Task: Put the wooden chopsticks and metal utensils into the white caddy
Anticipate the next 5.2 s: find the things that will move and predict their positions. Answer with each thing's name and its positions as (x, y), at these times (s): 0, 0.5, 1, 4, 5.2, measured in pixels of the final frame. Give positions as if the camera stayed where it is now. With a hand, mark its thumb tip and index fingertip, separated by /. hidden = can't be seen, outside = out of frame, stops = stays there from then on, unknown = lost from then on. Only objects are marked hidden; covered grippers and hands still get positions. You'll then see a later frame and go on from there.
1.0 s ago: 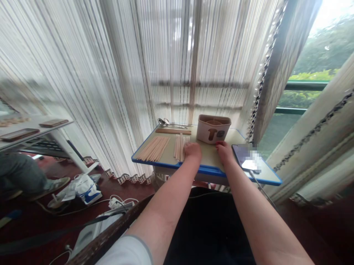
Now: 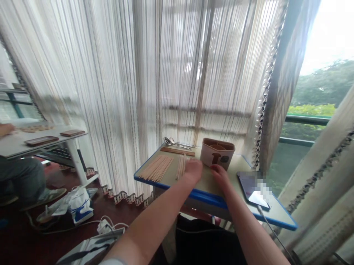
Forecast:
left hand: (197, 165)/(198, 165) (160, 152)/(161, 152) (159, 158)/(160, 157) (171, 156)/(165, 154) unknown
right hand: (213, 169)/(210, 166) (175, 156)/(171, 154) (167, 155)/(166, 155) (204, 133)/(203, 132) (200, 130)/(200, 129)

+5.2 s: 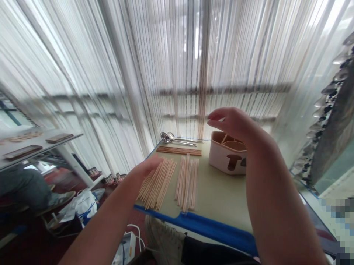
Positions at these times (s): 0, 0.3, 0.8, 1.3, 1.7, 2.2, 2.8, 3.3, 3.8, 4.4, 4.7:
light wooden chopstick: hidden hidden hidden hidden (167, 144) (211, 111) (254, 125) hidden hidden hidden hidden
right hand: (208, 124)/(208, 122) (174, 153)/(170, 153) (166, 170)/(165, 169) (169, 163)/(167, 165) (176, 152)/(173, 154) (224, 123)/(217, 117) (268, 105)/(255, 119) (229, 124)/(233, 134) (231, 134)/(233, 138) (231, 136)/(229, 136) (227, 126)/(227, 128)

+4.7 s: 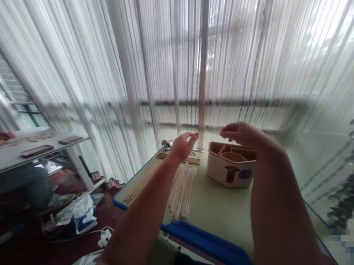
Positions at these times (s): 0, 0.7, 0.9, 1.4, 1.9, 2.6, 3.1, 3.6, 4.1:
light wooden chopstick: hidden hidden (156, 184) (160, 170) (162, 143) (184, 159) (231, 123) (226, 141) (226, 148)
left hand: (196, 135)/(195, 138) (147, 172)/(146, 166) (148, 176)/(150, 168) (148, 179)/(152, 171) (149, 175)/(153, 171) (151, 169)/(152, 167) (214, 159)/(207, 144) (216, 156)/(214, 150) (217, 159)/(216, 154)
right hand: (220, 135)/(222, 138) (169, 172)/(162, 171) (168, 175)/(164, 175) (176, 169)/(174, 169) (176, 155)/(165, 152) (184, 149)/(186, 151) (237, 113)/(234, 118) (225, 138)/(224, 141) (226, 144)/(224, 146)

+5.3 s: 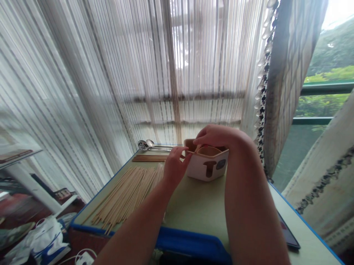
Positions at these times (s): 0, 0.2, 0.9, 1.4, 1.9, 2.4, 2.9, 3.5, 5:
light wooden chopstick: hidden hidden hidden hidden hidden hidden (120, 189) (148, 165) hidden
left hand: (190, 154)/(188, 148) (187, 150)/(177, 141) (109, 183)/(113, 178) (111, 184)/(117, 179) (105, 182)/(112, 180) (109, 184)/(115, 180) (110, 185)/(116, 180) (110, 182)/(115, 180) (199, 157)/(185, 141)
right hand: (195, 144)/(199, 148) (195, 143)/(197, 146) (125, 180)/(125, 178) (129, 191)/(128, 193) (130, 192)/(128, 193) (129, 191)/(127, 193) (128, 175)/(130, 174) (147, 162)/(147, 151) (197, 136)/(195, 138)

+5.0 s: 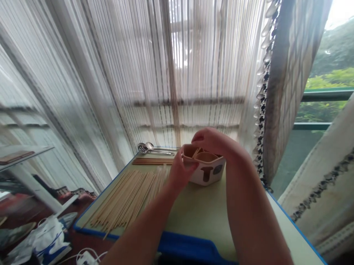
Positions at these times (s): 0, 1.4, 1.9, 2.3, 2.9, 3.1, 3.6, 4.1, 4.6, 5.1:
light wooden chopstick: hidden hidden hidden hidden (122, 186) (142, 166) (216, 128) (198, 137) (204, 132) (198, 154)
left hand: (197, 163)/(183, 146) (170, 146)/(166, 142) (101, 189)/(105, 188) (99, 200)/(102, 199) (117, 190)/(120, 191) (139, 174)/(143, 175) (197, 167)/(184, 147) (195, 165)/(188, 151) stops
right hand: (195, 144)/(193, 145) (194, 150)/(192, 148) (153, 176)/(151, 176) (150, 181)/(150, 182) (135, 172)/(138, 173) (138, 152)/(142, 158) (228, 107)/(224, 114) (194, 136)/(197, 141) (199, 130)/(199, 134) (203, 151)/(201, 153)

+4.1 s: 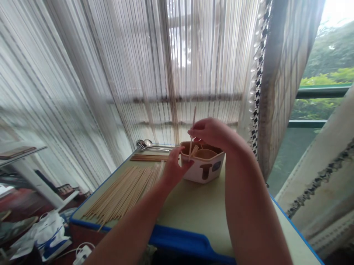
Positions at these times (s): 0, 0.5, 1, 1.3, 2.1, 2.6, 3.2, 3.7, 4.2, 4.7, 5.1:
light wooden chopstick: (192, 132) (198, 127) (193, 150) hidden hidden hidden hidden hidden hidden hidden hidden
light wooden chopstick: hidden hidden hidden hidden hidden hidden hidden hidden hidden (150, 151) (200, 117)
left hand: (191, 161)/(184, 148) (191, 162)/(184, 146) (191, 162)/(183, 146) (191, 162)/(183, 146) (192, 162)/(185, 146) (176, 157)/(173, 152) (99, 190)/(104, 188) (106, 191)/(109, 190) (104, 189)/(107, 191) (147, 163)/(150, 162) (188, 155)/(178, 142)
right hand: (188, 131)/(191, 136) (193, 125)/(194, 130) (197, 147)/(196, 149) (195, 146)/(191, 145) (197, 146)/(197, 148) (191, 147)/(191, 147) (161, 166)/(160, 162) (157, 176)/(155, 170) (160, 173)/(158, 166) (149, 141)/(153, 146) (222, 97)/(214, 102)

